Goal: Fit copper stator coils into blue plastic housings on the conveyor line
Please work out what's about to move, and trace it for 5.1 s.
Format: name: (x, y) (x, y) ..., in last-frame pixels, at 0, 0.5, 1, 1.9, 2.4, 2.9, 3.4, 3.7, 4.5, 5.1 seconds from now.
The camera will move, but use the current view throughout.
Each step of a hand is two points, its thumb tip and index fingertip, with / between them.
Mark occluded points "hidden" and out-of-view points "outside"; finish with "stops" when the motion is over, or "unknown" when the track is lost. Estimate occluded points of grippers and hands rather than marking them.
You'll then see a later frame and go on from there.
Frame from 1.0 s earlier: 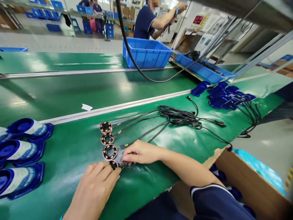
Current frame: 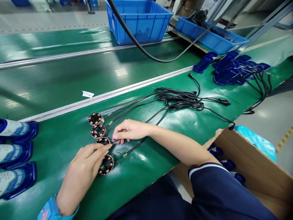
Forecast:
copper stator coil: (96, 119) (96, 119) (96, 119) (97, 119) (98, 120) (96, 121) (96, 121) (95, 121) (89, 105) (101, 113)
blue plastic housing: (17, 131) (17, 131) (17, 131) (17, 131) (17, 131) (17, 131) (50, 122) (68, 118) (97, 115) (103, 116)
left hand: (106, 155)/(112, 146) (100, 150)/(104, 143) (104, 137)/(104, 131) (98, 125)/(101, 121) (97, 125)/(106, 124) (13, 122)/outside unknown
right hand: (113, 138)/(115, 141) (116, 124)/(115, 126) (107, 126)/(110, 130) (104, 106)/(105, 111) (105, 111)/(107, 114) (112, 96)/(109, 99) (118, 125)/(107, 112) (101, 129)/(96, 116) (96, 110)/(90, 98) (101, 122)/(98, 104)

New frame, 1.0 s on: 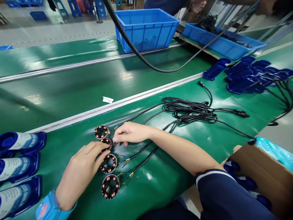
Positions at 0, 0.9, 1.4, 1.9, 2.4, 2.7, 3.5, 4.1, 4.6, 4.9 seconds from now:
copper stator coil: (102, 132) (103, 131) (104, 132) (102, 134) (102, 134) (101, 134) (95, 119) (108, 126) (122, 113) (122, 106)
blue plastic housing: (23, 143) (23, 143) (23, 143) (23, 143) (56, 134) (75, 129) (103, 127) (109, 128) (122, 118) (123, 111)
blue plastic housing: (16, 167) (16, 167) (16, 167) (16, 167) (16, 167) (16, 167) (16, 167) (16, 167) (16, 168) (68, 147)
left hand: (109, 154)/(110, 146) (104, 140)/(107, 134) (103, 139)/(111, 137) (23, 137)/(2, 126) unknown
right hand: (113, 141)/(116, 145) (110, 119)/(111, 124) (111, 123)/(113, 126) (119, 109)/(115, 110) (124, 138)/(113, 124) (106, 142)/(102, 127) (103, 124)/(97, 112) (107, 136)/(104, 117) (123, 124)/(118, 105) (115, 154)/(103, 140)

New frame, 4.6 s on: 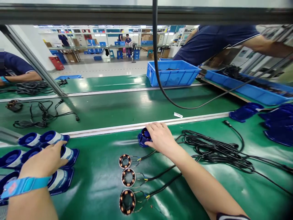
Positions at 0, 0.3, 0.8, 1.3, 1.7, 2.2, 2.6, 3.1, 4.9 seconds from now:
copper stator coil: (146, 134) (147, 128) stops
copper stator coil: (125, 161) (125, 161) (127, 147) (129, 151) (130, 150) (130, 146) stops
copper stator coil: (129, 177) (129, 177) (129, 177) (129, 177) (129, 177) (127, 176) (137, 168) (136, 170) (146, 164)
blue plastic housing: (145, 138) (147, 132) stops
blue plastic housing: (64, 155) (99, 150) (128, 156) (127, 154) (130, 154) (130, 150) stops
blue plastic housing: (59, 180) (59, 180) (59, 180) (59, 180) (59, 180) (93, 175) (122, 170) (135, 174) (145, 168)
left hand: (66, 152)/(66, 141) (97, 154)/(101, 137) (130, 161)/(129, 145) (129, 163)/(129, 146) (105, 162)/(103, 139) unknown
right hand: (145, 144)/(144, 127) (134, 171)/(126, 154) (134, 154)/(130, 140) (125, 167)/(127, 142) (127, 158)/(127, 138) (121, 195)/(129, 181) (135, 188)/(132, 171) (137, 187)/(138, 167) outside/(128, 212)

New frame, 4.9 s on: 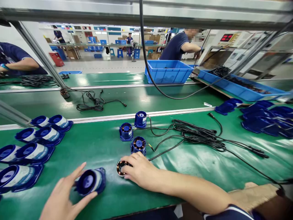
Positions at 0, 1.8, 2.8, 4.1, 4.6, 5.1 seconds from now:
copper stator coil: (123, 168) (127, 162) (196, 127) hidden hidden hidden
blue plastic housing: (91, 182) (129, 164) (197, 129) hidden hidden hidden
bunch of black power cords: (199, 134) (199, 134) outside hidden hidden hidden
stator with coiled black cord: (92, 102) (92, 102) (92, 102) (92, 102) (132, 91) (121, 37)
left hand: (98, 189)/(87, 163) (130, 165)/(118, 141) (198, 138)/(184, 115) (163, 159)/(165, 155) unknown
right hand: (124, 180)/(123, 173) (200, 148)/(194, 121) outside (131, 111)/(128, 100) (141, 107)/(142, 104) (132, 68)/(138, 66)

